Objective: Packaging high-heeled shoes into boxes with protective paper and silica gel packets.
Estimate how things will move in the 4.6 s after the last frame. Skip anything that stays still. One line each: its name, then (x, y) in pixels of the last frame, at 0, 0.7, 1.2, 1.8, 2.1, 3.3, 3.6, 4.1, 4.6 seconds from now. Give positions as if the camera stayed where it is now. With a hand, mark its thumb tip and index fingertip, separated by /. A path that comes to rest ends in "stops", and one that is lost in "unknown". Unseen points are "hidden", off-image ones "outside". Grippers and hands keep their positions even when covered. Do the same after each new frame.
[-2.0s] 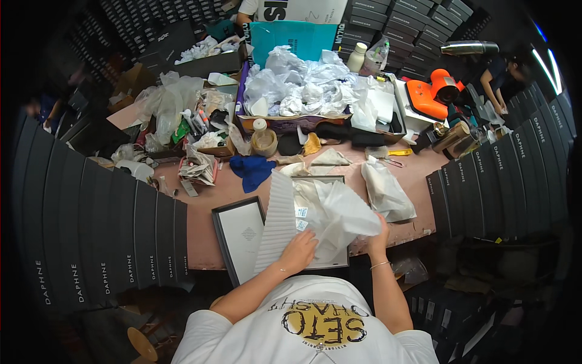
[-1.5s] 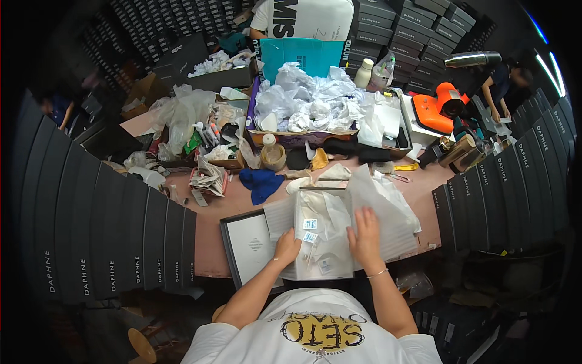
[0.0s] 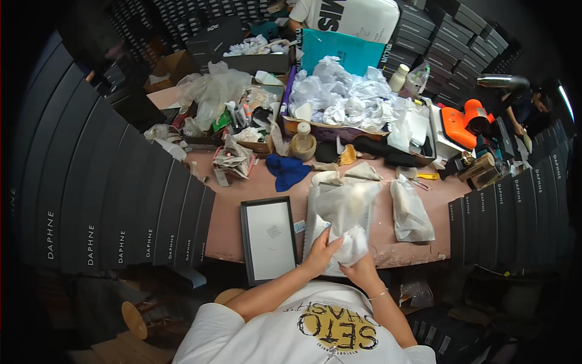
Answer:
cream satin high-heeled shoe: (350, 221) (377, 233) (358, 226) (412, 212) (327, 254) (314, 250) (309, 250) (310, 248) (317, 253)
translucent white shoe bag: (348, 217) (375, 226) (354, 215) (345, 220) (344, 211) stops
white oval toe insert: hidden hidden hidden hidden hidden hidden (321, 239) (351, 211) (351, 211)
crumpled white tissue wad: hidden hidden hidden hidden (350, 243) (345, 229) stops
left hand: (335, 237)/(333, 224) (299, 217)/(299, 214) (316, 185)/(327, 184) (348, 235)/(342, 236) (338, 248)/(347, 249) (291, 235)/(314, 236) (286, 238)/(309, 241) (291, 241)/(313, 239) (303, 215)/(317, 219)
right hand: (343, 265)/(347, 244) (360, 269)/(367, 251) (345, 269)/(357, 239) (398, 255)/(407, 237) (359, 261)/(351, 246) (318, 244)/(317, 241) (330, 251)/(330, 246) (300, 251)/(303, 241) (295, 246)/(305, 232)

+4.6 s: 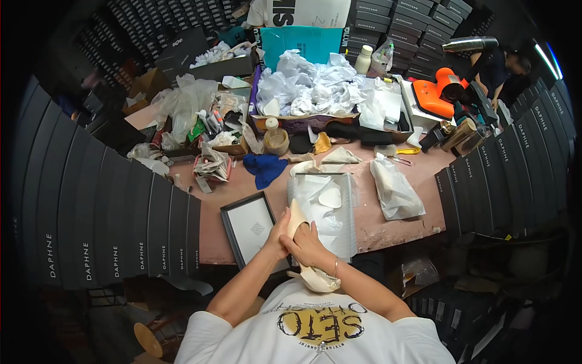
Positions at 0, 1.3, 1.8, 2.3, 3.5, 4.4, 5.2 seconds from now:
cream satin high-heeled shoe: (304, 244) (292, 245) (299, 247) (304, 250) (314, 240) (315, 218) (329, 240)
white oval toe insert: (330, 197) (326, 204) (294, 230) hidden hidden hidden hidden
crumpled white tissue wad: (329, 225) (329, 225) (325, 200) (302, 207) (320, 218) (315, 191) hidden
left hand: (284, 208)/(299, 210) (283, 233)/(292, 230) (294, 239)/(300, 236) (296, 238)/(304, 238) (303, 223)/(323, 235) (296, 202)/(303, 199) (286, 201)/(297, 203)
right hand: (279, 239)/(289, 224) (337, 208)/(338, 206) (322, 211)/(321, 204) (304, 235)/(297, 213) (320, 226)/(327, 201) (334, 260)/(333, 236) (376, 237)/(352, 238)

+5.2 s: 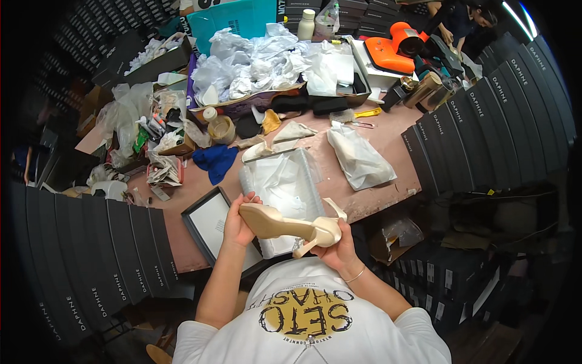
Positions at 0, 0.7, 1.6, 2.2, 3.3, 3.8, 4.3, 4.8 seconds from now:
cream satin high-heeled shoe: (293, 227) (294, 223) (279, 196) (290, 217) stops
cream satin high-heeled shoe: (359, 158) (359, 158) (337, 160) (244, 222) (325, 154) (326, 170) (271, 219) (257, 231)
translucent white shoe bag: (359, 158) (359, 158) (337, 159) (239, 223) (243, 172) (255, 169) (246, 172) (246, 172)
crumpled white tissue wad: hidden hidden hidden hidden (343, 153) (352, 160) (253, 209) (232, 219)
left hand: (240, 194)/(252, 194) (252, 203)/(260, 193) (311, 216)/(295, 196) (223, 223)/(233, 208) (221, 178)/(216, 166) (271, 170)/(271, 167) (256, 197)/(286, 206) (225, 219)/(252, 212)
right hand: (343, 217)/(316, 221) (341, 230)/(320, 223) (337, 183)/(335, 180) (246, 269)/(233, 254) (363, 168)/(362, 164) (376, 179)/(368, 174) (278, 185)/(281, 170) (276, 220)/(276, 208)

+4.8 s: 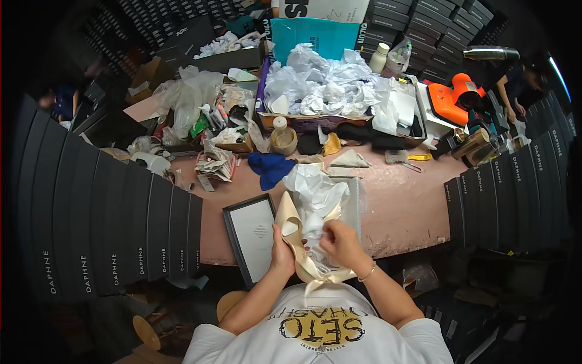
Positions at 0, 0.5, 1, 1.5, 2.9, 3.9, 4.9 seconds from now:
cream satin high-heeled shoe: (298, 244) (304, 244) (302, 240) (289, 256) (307, 254) (307, 250) (320, 239)
crumpled white tissue wad: (314, 231) (334, 218) (334, 218) (334, 218) (334, 218) (334, 196) (378, 198)
left hand: (271, 225)/(297, 225) (278, 225)/(300, 222) (281, 226)/(298, 220) (268, 219)/(282, 222) (287, 241)/(305, 237) (295, 236)/(313, 242) (318, 227)/(334, 214)
right hand: (321, 238)/(325, 228) (306, 242)/(306, 238) (282, 231)/(291, 229) (266, 244)/(272, 237) (298, 251)/(303, 245) (326, 206)/(327, 191) (352, 240)/(362, 213)

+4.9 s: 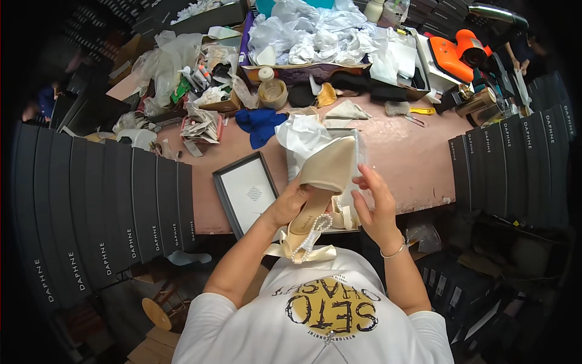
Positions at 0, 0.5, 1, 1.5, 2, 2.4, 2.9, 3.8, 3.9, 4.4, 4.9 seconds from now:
cream satin high-heeled shoe: (340, 214) (342, 190) (359, 182) (329, 193) (320, 194) (329, 212) (332, 193) (416, 201) (404, 203) (348, 214) (360, 204)
cream satin high-heeled shoe: (316, 200) (395, 183) (409, 184) (366, 192) (355, 190) (362, 208) (392, 169) stops
translucent white shoe bag: (303, 136) (303, 136) (303, 136) (303, 136) (303, 136) (303, 136) (303, 136) (295, 125) (303, 116) (315, 132) (347, 181)
crumpled white tissue wad: (371, 157) (396, 160) (394, 175) hidden hidden hidden hidden hidden hidden hidden hidden
left hand: (311, 186)/(330, 171) (326, 202)/(334, 193) (329, 197)/(344, 186) (320, 213)/(328, 207) (317, 212)/(323, 209) (314, 186)/(332, 195) (327, 195)/(333, 204) (277, 103)/(273, 109) (290, 111)/(280, 111) (287, 174)/(299, 156) (345, 263)/(366, 255)
right hand: (352, 200)/(362, 168) (382, 209)/(393, 186) (395, 201)/(395, 189) (355, 218)/(352, 208) (347, 219)/(342, 209) (366, 188)/(346, 195) (388, 165)/(395, 168) (444, 256)/(403, 213) (446, 266)/(391, 227) (389, 230)/(356, 213) (333, 198)/(335, 174)

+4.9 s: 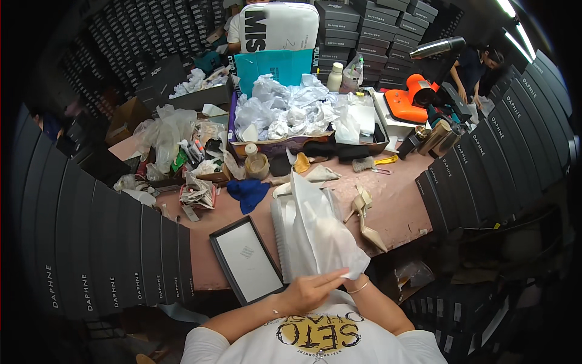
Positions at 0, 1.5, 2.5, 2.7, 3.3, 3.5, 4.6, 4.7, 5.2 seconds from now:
cream satin high-heeled shoe: (335, 241) (309, 231) stops
cream satin high-heeled shoe: (365, 218) (365, 218) (374, 224) (371, 222) (354, 270) (339, 266) (364, 240) (366, 234) (362, 238)
translucent white shoe bag: hidden (285, 170) (290, 218) (286, 214) (298, 209) (313, 200) (345, 205) (358, 208) (360, 237)
translucent white shoe bag: (326, 229) (307, 232) (315, 239) stops
left hand: (332, 293)/(347, 282) (267, 188)/(273, 183) (295, 266)/(290, 247) (302, 257)/(288, 238) (300, 218)/(295, 218) (289, 224)/(287, 223) (345, 252)/(352, 239) (358, 257)/(367, 244) (366, 270)/(378, 257)
right hand: (314, 242)/(314, 224) (303, 261)/(308, 245) (383, 244)/(390, 222) (371, 243)/(382, 224) (406, 279)/(372, 272) (382, 281)/(356, 269) (375, 256)/(364, 241) (352, 259)/(359, 245) (354, 250)/(355, 242)

